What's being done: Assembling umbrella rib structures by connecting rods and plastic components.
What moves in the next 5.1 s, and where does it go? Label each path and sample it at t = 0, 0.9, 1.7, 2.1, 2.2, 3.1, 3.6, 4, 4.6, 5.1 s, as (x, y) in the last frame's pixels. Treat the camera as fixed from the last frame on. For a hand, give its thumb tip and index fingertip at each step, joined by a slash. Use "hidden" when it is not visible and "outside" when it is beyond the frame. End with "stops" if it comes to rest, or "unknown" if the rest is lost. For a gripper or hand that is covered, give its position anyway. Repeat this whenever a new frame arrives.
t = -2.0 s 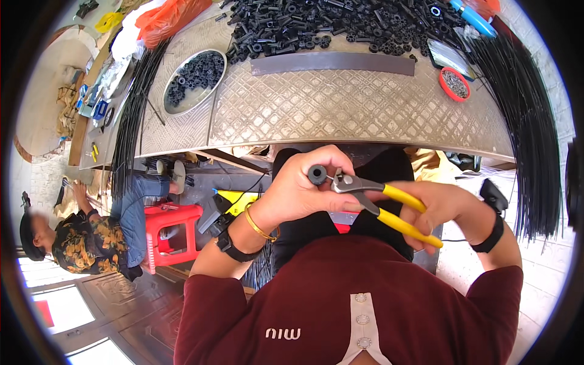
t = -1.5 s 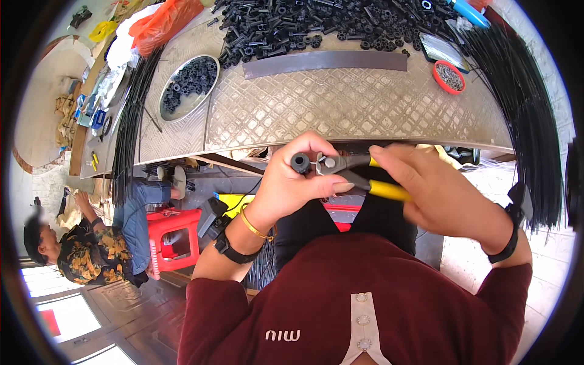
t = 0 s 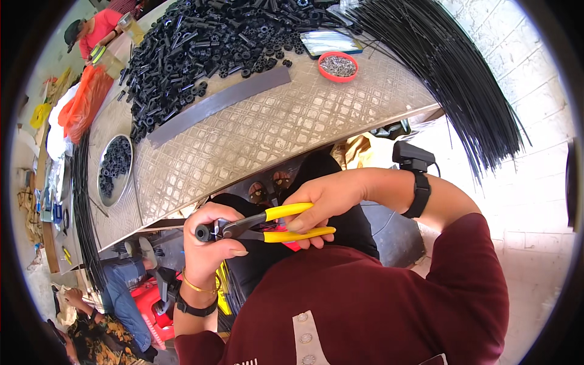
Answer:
yellow-handled cutting pliers: (266, 225) (319, 53) (329, 31) (226, 116) (206, 145) (201, 163) (218, 212) (209, 192) (218, 209) (215, 210)
assembled umbrella ribs with plastic hub: (203, 233) (210, 217) (220, 203) (234, 192) (233, 192) (232, 201) (222, 207) (215, 211) (204, 218) (205, 219)
left hand: (248, 253)/(235, 222) (217, 222)/(237, 191) (194, 187)/(238, 175) (206, 169)/(237, 149) (204, 171)/(234, 148) (204, 182)/(224, 158) (209, 190)/(234, 158) (183, 195)/(209, 170) (177, 199)/(221, 188) (181, 202)/(223, 190)
right hand: (289, 229)/(297, 239) (341, 69)/(333, 59) (335, 55)/(339, 52) (260, 140)/(265, 145) (246, 163)/(251, 169) (230, 183)/(234, 195) (247, 199)/(246, 189) (260, 193)/(254, 176) (281, 188)/(264, 175) (277, 186)/(267, 175)

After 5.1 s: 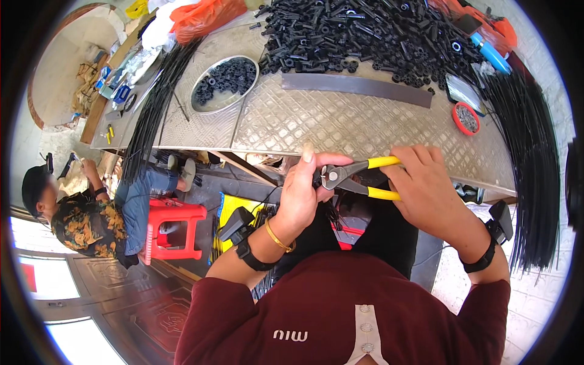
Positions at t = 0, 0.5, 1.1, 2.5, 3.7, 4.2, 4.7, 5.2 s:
yellow-handled cutting pliers: (367, 178) (369, 190) (375, 178) (430, 135) stops
assembled umbrella ribs with plastic hub: (318, 179) (325, 185) (316, 177) (127, 242) hidden hidden hidden hidden
left hand: (307, 151)/(347, 163) (358, 196)/(343, 184) (357, 196)/(343, 170) (78, 252)/(78, 252) (415, 187)/(425, 158) (453, 260)/(468, 228) (445, 262)/(463, 238) (429, 275)/(451, 255)
right hand: (398, 188)/(395, 175) (391, 204)/(393, 196) (405, 191)/(398, 178) (443, 144)/(437, 125) (387, 188)/(389, 176) (360, 232)/(360, 231) (357, 231)/(353, 228) (358, 235)/(353, 228)

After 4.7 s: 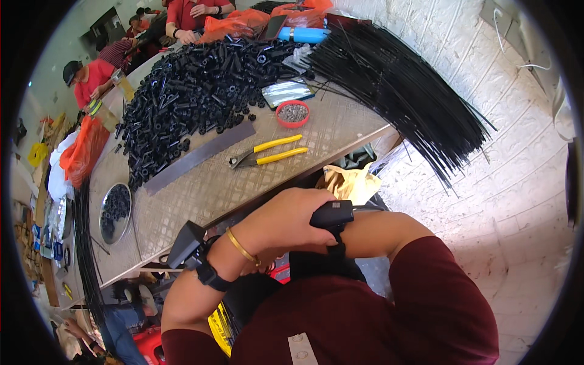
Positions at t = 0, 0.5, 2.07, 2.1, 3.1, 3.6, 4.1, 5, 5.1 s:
bunch of black umbrella ribs: hidden hidden hidden hidden hidden (395, 29) (390, 0) (239, 62) (189, 204)
left hand: (331, 241)/(335, 210) (329, 260)/(339, 229) (172, 199)/(174, 196) (173, 199)/(174, 195) (181, 199)/(181, 194) (176, 200)/(177, 197) (175, 200)/(176, 197) (173, 195)/(99, 147) (185, 216)/(111, 155)
right hand: (260, 266)/(257, 265) (262, 268)/(255, 265) (387, 72)/(400, 69) (384, 75)/(398, 71) (397, 70)/(400, 72) (395, 34)/(405, 37) outside/(393, 10) (267, 116)/(264, 128) (262, 247)/(259, 248)

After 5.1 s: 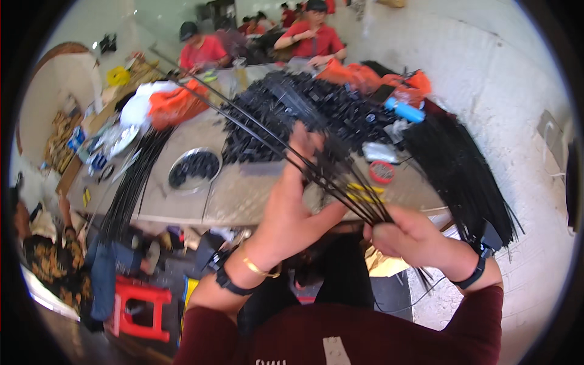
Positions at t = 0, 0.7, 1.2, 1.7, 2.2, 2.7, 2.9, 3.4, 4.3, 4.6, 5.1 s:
bunch of black umbrella ribs: (338, 190) (320, 249) (321, 248) (317, 255) (323, 254) (324, 255) (316, 252) (315, 256) (323, 212) (320, 201) (310, 191)
single black umbrella rib: hidden hidden hidden hidden (491, 131) (344, 265) (337, 262) hidden hidden hidden hidden
left hand: (332, 195)/(313, 130) (320, 260)/(317, 241) (310, 238)/(327, 236) (315, 244)/(323, 241) (321, 238)/(330, 237) (327, 248)/(334, 241) (326, 248)/(331, 241) (326, 253)/(331, 250) (330, 230)/(336, 225) (322, 222)/(328, 218) (318, 215)/(321, 198)
right hand: (375, 233)/(366, 236) (347, 281)/(346, 291) (403, 215)/(403, 209) (471, 172)/(475, 173) (495, 143)/(496, 149) (353, 273)/(356, 273) (348, 273)/(352, 273) (348, 250)/(344, 251) (337, 100)/(313, 116) (339, 123)/(314, 137) (308, 160)/(303, 161)

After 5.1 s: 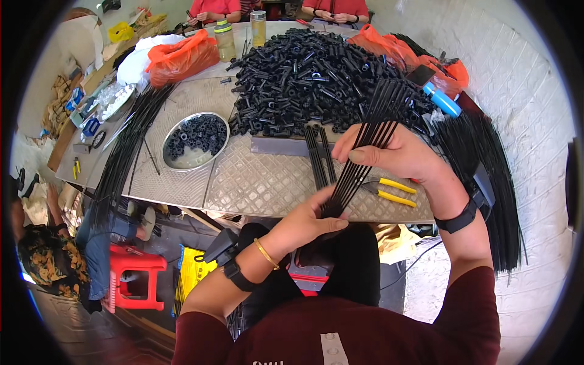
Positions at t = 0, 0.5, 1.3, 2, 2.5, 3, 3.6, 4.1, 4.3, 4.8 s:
bunch of black umbrella ribs: (343, 193) (324, 184) (317, 183) (343, 178) (354, 176) (343, 163) (335, 179) (337, 191) (336, 191) (337, 196)
thin silver wire: hidden hidden hidden hidden hidden hidden hidden (381, 184) (377, 188) (399, 200)
left hand: (346, 220)/(349, 196) (323, 220)/(331, 190) (315, 225)/(322, 182) (352, 226)/(361, 211) (341, 223)/(352, 202) (344, 206)/(359, 183) (344, 185)/(349, 164) (345, 195)/(352, 176) (350, 198)/(357, 180) (361, 211)/(370, 187)
right hand: (353, 160)/(343, 158) (341, 246)/(329, 237) (332, 240)/(314, 231) (327, 237)/(306, 208) (409, 146)/(411, 147) (414, 147)/(414, 146) (414, 145)/(415, 140) (397, 190)/(391, 180) (405, 190)/(398, 185) (397, 208)/(408, 188)

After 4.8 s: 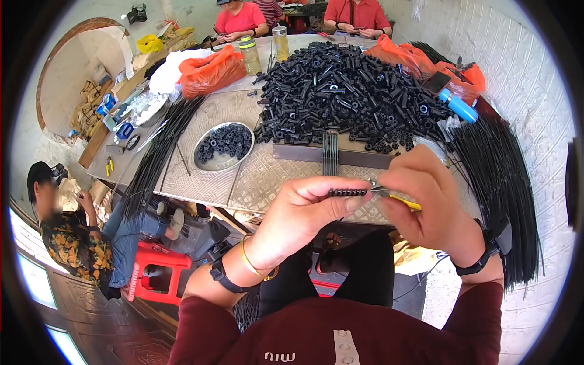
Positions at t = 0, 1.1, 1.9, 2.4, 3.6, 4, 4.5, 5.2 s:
bunch of black umbrella ribs: (332, 190) (324, 189) (325, 206) (325, 204) (327, 213) stops
thin silver wire: (378, 190) (315, 188) (280, 270) (274, 240) (339, 273) (338, 270) (337, 268) (358, 266)
left hand: (352, 203)/(363, 183) (315, 247)/(327, 191) (330, 229)/(335, 186) (330, 229)/(335, 186) (321, 220)/(334, 184) (322, 220)/(333, 183) (320, 218)/(334, 183) (322, 226)/(336, 183)
right hand: (379, 199)/(383, 178) (321, 216)/(315, 204) (430, 151)/(432, 150) (434, 153)/(438, 153) (359, 144)/(344, 138) (356, 144)/(343, 137) (354, 142)/(342, 137) (345, 135)/(343, 133)

